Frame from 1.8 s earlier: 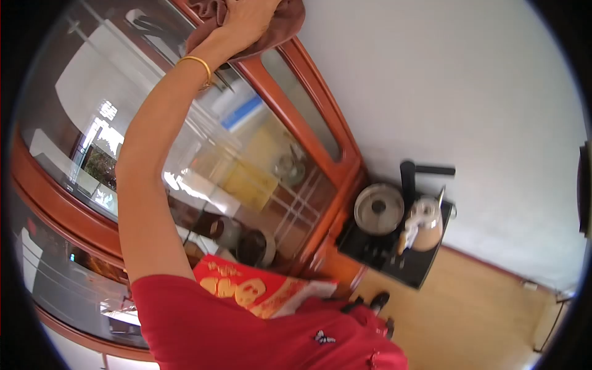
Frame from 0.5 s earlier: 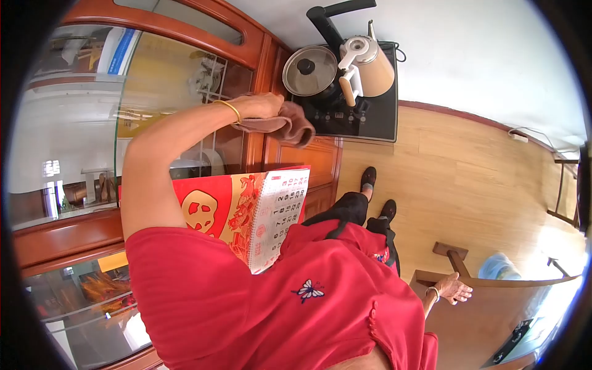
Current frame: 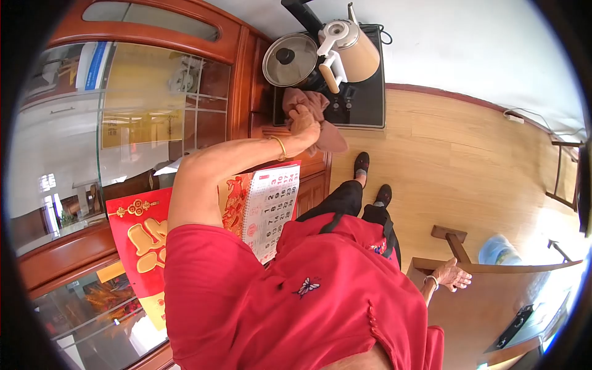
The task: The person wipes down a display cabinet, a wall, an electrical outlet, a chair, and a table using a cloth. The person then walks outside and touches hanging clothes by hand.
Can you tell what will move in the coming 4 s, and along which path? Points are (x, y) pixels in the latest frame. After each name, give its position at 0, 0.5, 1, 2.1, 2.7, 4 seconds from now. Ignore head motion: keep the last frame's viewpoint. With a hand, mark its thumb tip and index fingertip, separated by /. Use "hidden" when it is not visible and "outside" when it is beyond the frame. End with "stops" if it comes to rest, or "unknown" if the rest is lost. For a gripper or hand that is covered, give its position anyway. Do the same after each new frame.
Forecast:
brown cleaning cloth: (313, 113) (412, 151) (431, 127) outside outside outside
left hand: (313, 125)/(299, 108) (404, 158)/(411, 146) (414, 132)/(416, 119) (362, 113)/(364, 99) (362, 113)/(365, 98) (360, 105)/(359, 83)
right hand: (457, 258)/(471, 276) (458, 259)/(471, 276) (428, 138)/(433, 124) outside outside outside

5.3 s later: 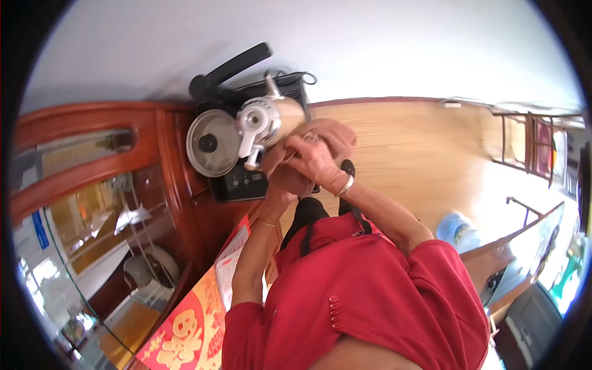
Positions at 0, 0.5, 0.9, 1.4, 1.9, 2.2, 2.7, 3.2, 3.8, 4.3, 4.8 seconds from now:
brown cleaning cloth: (314, 150) (309, 134) (311, 142) (340, 150) (390, 158) (415, 174) (445, 81) (350, 84) (397, 96) (388, 110) (347, 107)
left hand: (302, 181)/(299, 171) (295, 178)/(295, 165) (295, 177)/(295, 165) (297, 173)/(295, 162) (355, 154)/(346, 139) (406, 163)/(407, 168) (433, 88)/(435, 87) (337, 90)/(343, 86) (403, 90)/(403, 89) (380, 101)/(385, 104) (350, 110)/(347, 107)
right hand: (291, 152)/(291, 141) (308, 121)/(308, 112) (313, 117)/(314, 109) (350, 141)/(350, 136) (387, 174)/(387, 169) (403, 189)/(405, 177) (464, 259)/(476, 255) (457, 264)/(461, 270) (453, 265)/(459, 271) (459, 252)/(457, 253) (446, 287)/(451, 290)

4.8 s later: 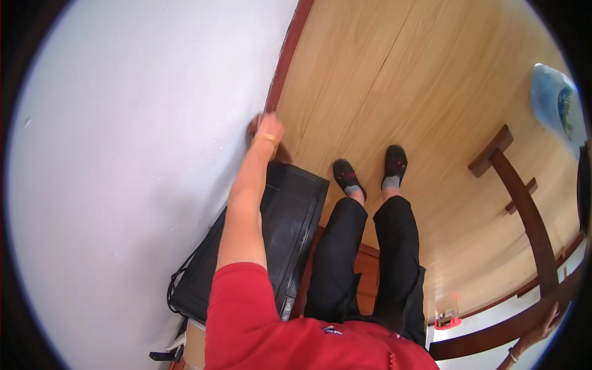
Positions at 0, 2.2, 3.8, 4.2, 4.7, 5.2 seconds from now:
brown cleaning cloth: (265, 137) hidden hidden hidden hidden (162, 350)

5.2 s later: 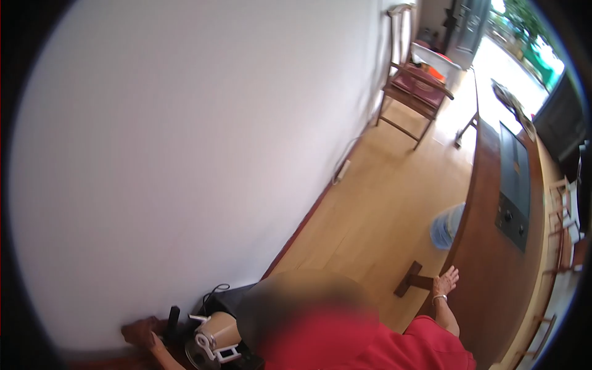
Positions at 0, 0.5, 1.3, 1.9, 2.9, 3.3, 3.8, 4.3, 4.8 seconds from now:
brown cleaning cloth: (143, 331) (165, 276) (271, 73) (337, 128) (339, 158) (321, 201) (336, 175) (349, 154) (358, 171)
left hand: (146, 310)/(144, 310) (187, 228)/(183, 227) (265, 61)/(263, 55) (328, 140)/(330, 135) (336, 163)/(335, 161) (314, 208)/(312, 208) (341, 181)/(340, 180) (344, 162)/(342, 160) (353, 169)/(351, 169)
right hand: (438, 279)/(453, 266) (436, 277)/(454, 266) (441, 276)/(456, 263) (462, 229)/(476, 221) (465, 228)/(472, 220) (463, 227)/(475, 225) (468, 233)/(471, 226) (448, 196)/(460, 198) (465, 226)/(477, 217)

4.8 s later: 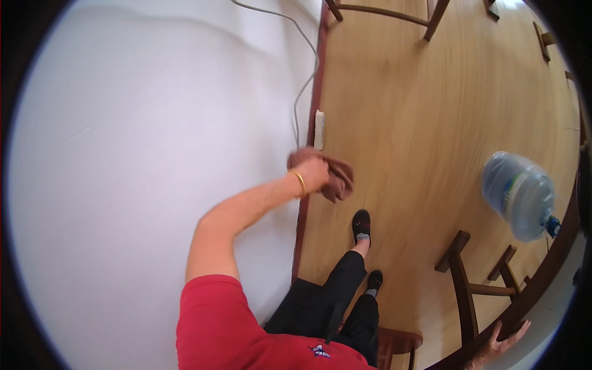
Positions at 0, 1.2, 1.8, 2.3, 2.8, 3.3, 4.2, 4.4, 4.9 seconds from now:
brown cleaning cloth: (326, 174) hidden hidden hidden (190, 304) hidden hidden hidden hidden

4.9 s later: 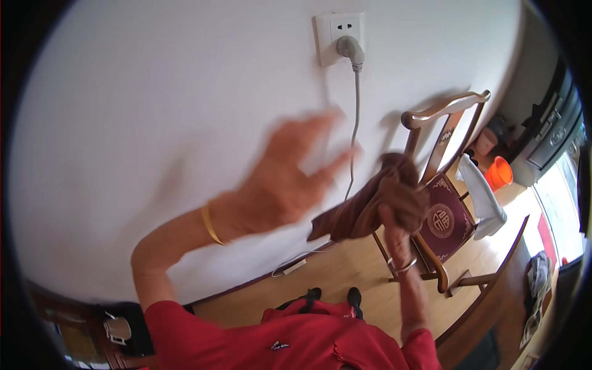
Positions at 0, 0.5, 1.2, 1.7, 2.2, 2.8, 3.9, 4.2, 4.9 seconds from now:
brown cleaning cloth: (379, 202) (343, 103) (366, 96) (382, 98) (380, 78) (384, 71) (378, 98) (377, 111) (371, 90)
right hand: (377, 200)/(385, 197) (327, 64)/(325, 32) (349, 90)/(353, 71) (365, 67)/(369, 55) (379, 19)/(377, 16) (376, 6)/(378, 8) (377, 53)/(372, 46) (381, 69)/(375, 61) (365, 56)/(362, 45)

